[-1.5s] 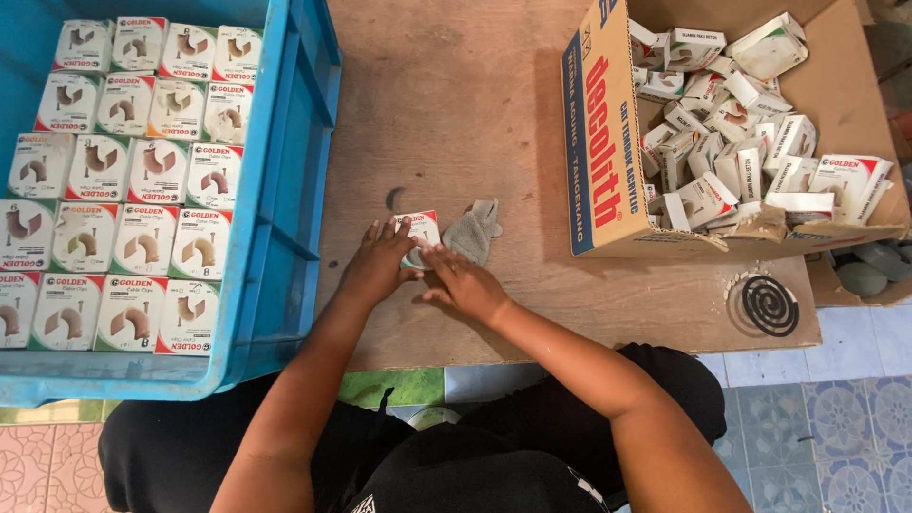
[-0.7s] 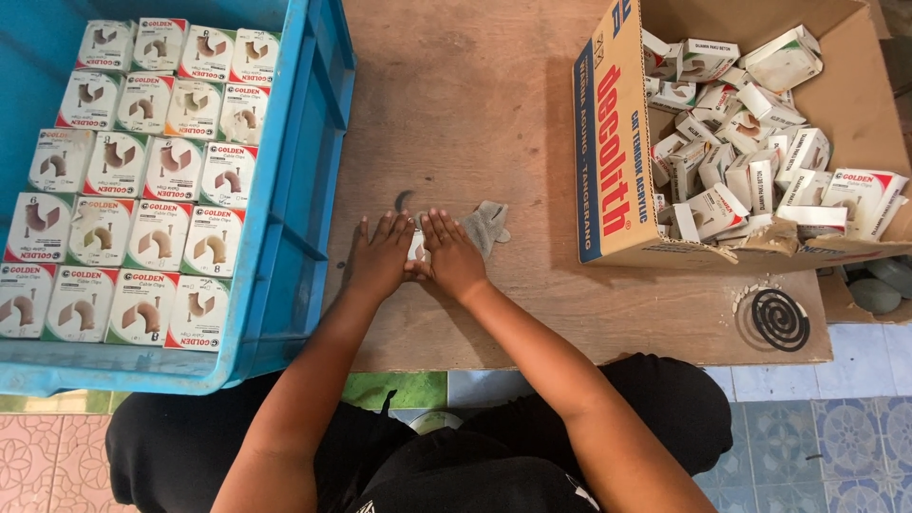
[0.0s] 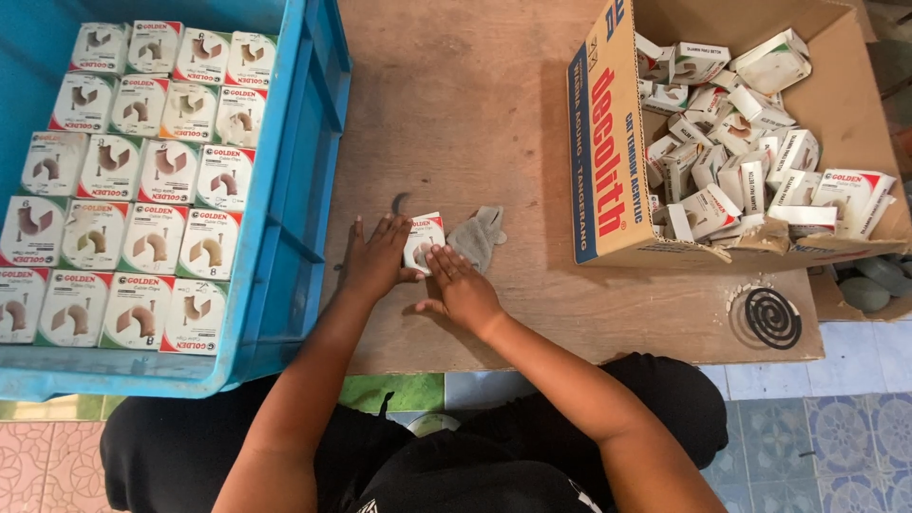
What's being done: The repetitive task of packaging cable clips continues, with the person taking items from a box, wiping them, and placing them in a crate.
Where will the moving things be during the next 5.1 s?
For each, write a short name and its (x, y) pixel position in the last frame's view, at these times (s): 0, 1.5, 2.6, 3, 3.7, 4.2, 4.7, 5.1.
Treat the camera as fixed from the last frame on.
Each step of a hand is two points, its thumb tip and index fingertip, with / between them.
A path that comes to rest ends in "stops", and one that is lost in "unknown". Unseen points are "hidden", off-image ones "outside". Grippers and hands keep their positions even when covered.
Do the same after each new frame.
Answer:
left hand: (421, 275)/(410, 222) (416, 288)/(385, 205) (414, 292)/(401, 207) (426, 299)/(399, 208) (415, 282)/(400, 209) (413, 281)/(396, 203) stops
right hand: (417, 306)/(427, 255) (406, 256)/(415, 217) (409, 307)/(399, 270) (417, 311)/(409, 272) (396, 295)/(402, 250) (403, 291)/(406, 247) (409, 255)/(415, 216) (420, 307)/(416, 262)

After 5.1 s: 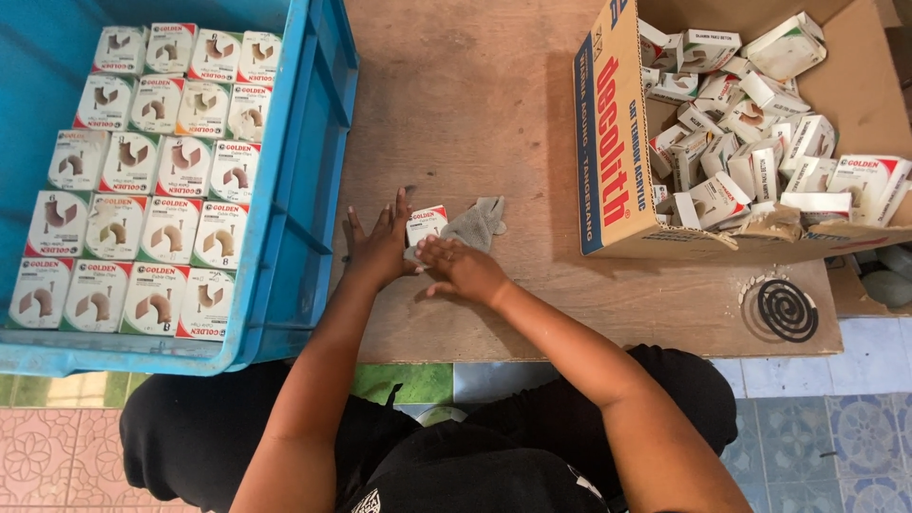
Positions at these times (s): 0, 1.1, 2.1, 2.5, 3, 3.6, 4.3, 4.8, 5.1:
white Golden cable clips box with red and green corners: (426, 234) (419, 236) (426, 233) (428, 236) (428, 239) (438, 247) (469, 254) (402, 188) (273, 128)
left hand: (418, 273)/(399, 192) (418, 263)/(403, 194) (422, 266)/(410, 211) (420, 270)/(412, 210) (417, 275)/(411, 214) (425, 291)/(420, 219) (449, 305)/(444, 220) (379, 258)/(371, 149) (249, 207)/(235, 75)
right hand: (424, 296)/(420, 253) (408, 258)/(419, 213) (406, 282)/(410, 240) (450, 257)/(459, 221) (445, 280)/(425, 211) (455, 286)/(442, 219) (491, 306)/(479, 221) (428, 256)/(414, 144) (310, 200)/(283, 78)

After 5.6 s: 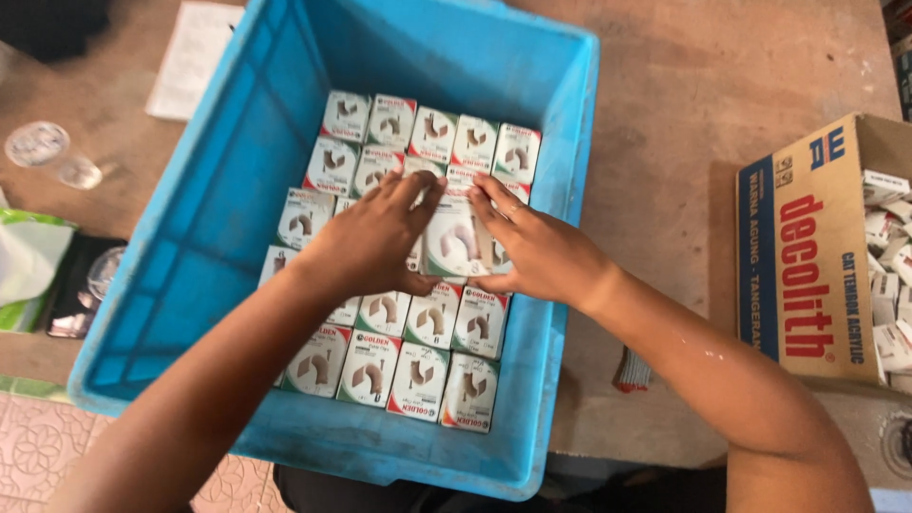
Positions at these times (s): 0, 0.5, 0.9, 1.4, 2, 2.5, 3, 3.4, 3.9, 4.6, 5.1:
white Golden cable clips box with red and green corners: (459, 237) (441, 304) (469, 362) (480, 380) (478, 393) (476, 400) (478, 402) (476, 405) (477, 403) (489, 412) (489, 412)
left hand: (437, 297)/(435, 193) (418, 356)/(426, 265) (456, 397)/(462, 322) (459, 413)/(478, 333) (451, 419)/(482, 350) (451, 425)/(489, 347) (457, 426)/(473, 355) (470, 418)/(457, 358) (456, 385)/(454, 336) (516, 404)/(499, 314) (676, 445)/(713, 354)
right hand: (474, 289)/(474, 195) (463, 352)/(455, 266) (497, 397)/(485, 324) (494, 362)/(498, 370) (488, 391)/(503, 363) (481, 382)/(503, 359) (477, 386)/(503, 364) (477, 391)/(507, 372) (467, 380)/(484, 347) (525, 406)/(512, 311) (699, 445)/(702, 354)

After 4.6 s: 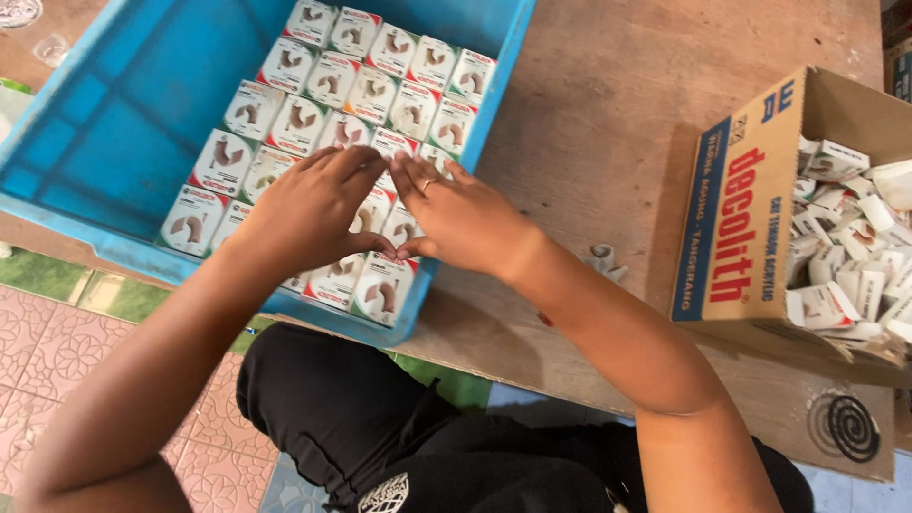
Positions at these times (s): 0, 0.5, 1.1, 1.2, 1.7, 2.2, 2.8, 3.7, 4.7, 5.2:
left hand: (389, 257)/(382, 168) (559, 343)/(592, 244) (557, 345)/(584, 289) (567, 349)/(595, 285) (736, 339)/(817, 254) (835, 278)/outside outside (862, 242)/outside (835, 242)/(880, 205) (842, 237)/(881, 205)
right hand: (399, 261)/(397, 169) (580, 345)/(585, 248) (571, 355)/(587, 290) (580, 352)/(598, 286) (750, 345)/(818, 255) (858, 289)/outside outside (876, 249)/outside (878, 249)/(893, 198) (859, 247)/(878, 215)

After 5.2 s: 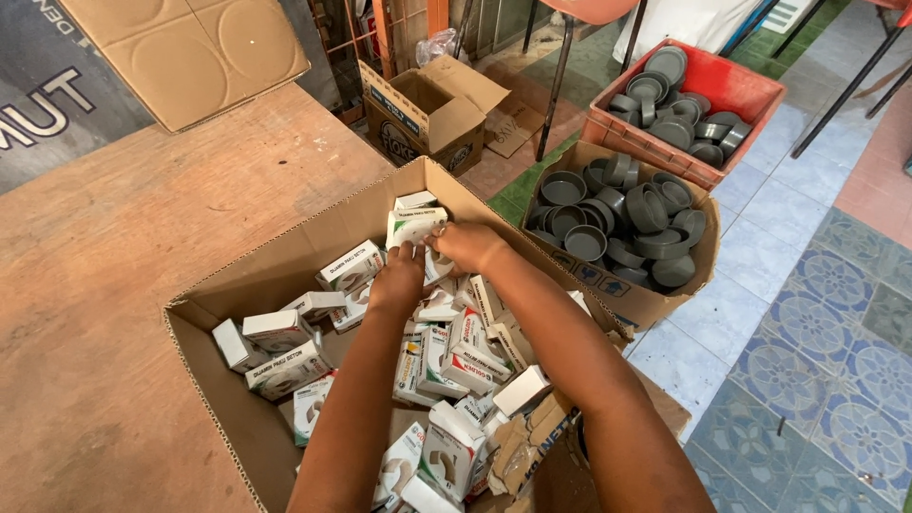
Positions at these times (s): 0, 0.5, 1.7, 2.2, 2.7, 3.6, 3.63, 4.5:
white Golden cable clips box with green corner: (433, 266) (380, 286) outside outside outside outside outside outside
left hand: (430, 293)/(418, 249) (373, 320)/(355, 262) outside outside outside outside outside outside
right hand: (453, 277)/(433, 245) (404, 302)/(373, 255) outside outside outside outside outside outside

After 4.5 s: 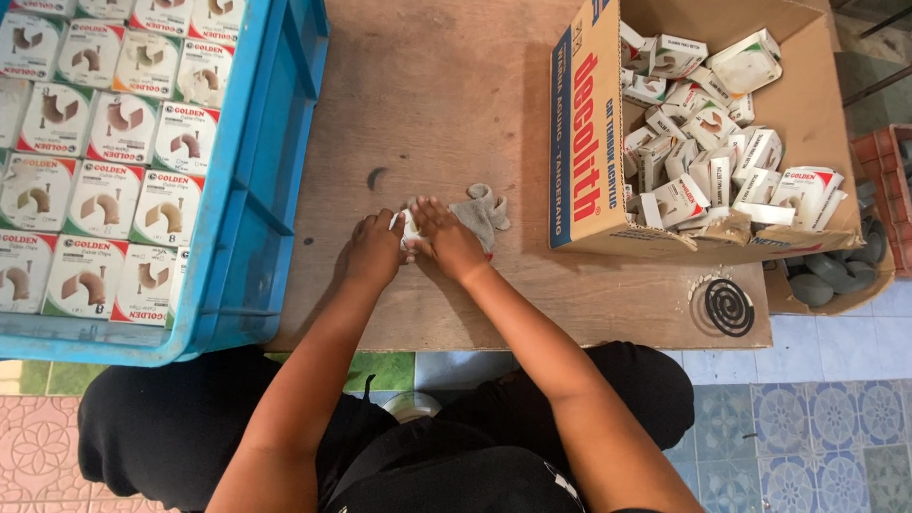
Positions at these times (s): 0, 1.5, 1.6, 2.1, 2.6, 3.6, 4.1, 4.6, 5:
grey work glove with red cuff: (476, 222) (470, 222) (469, 223) (474, 222) (471, 223) (461, 221) stops
left hand: (407, 259)/(402, 221) (403, 257)/(397, 217) (405, 257)/(396, 216) (400, 260)/(395, 214) (398, 259)/(399, 212) (389, 258)/(397, 183) (395, 261)/(398, 189) (392, 261)/(394, 183) (393, 263)/(395, 194)
right hand: (408, 243)/(411, 207) (396, 270)/(405, 227) (400, 285)/(407, 242) (401, 257)/(409, 217) (399, 256)/(406, 219) (382, 251)/(398, 218) (398, 244)/(410, 214) (381, 258)/(388, 225) (391, 268)/(394, 232)

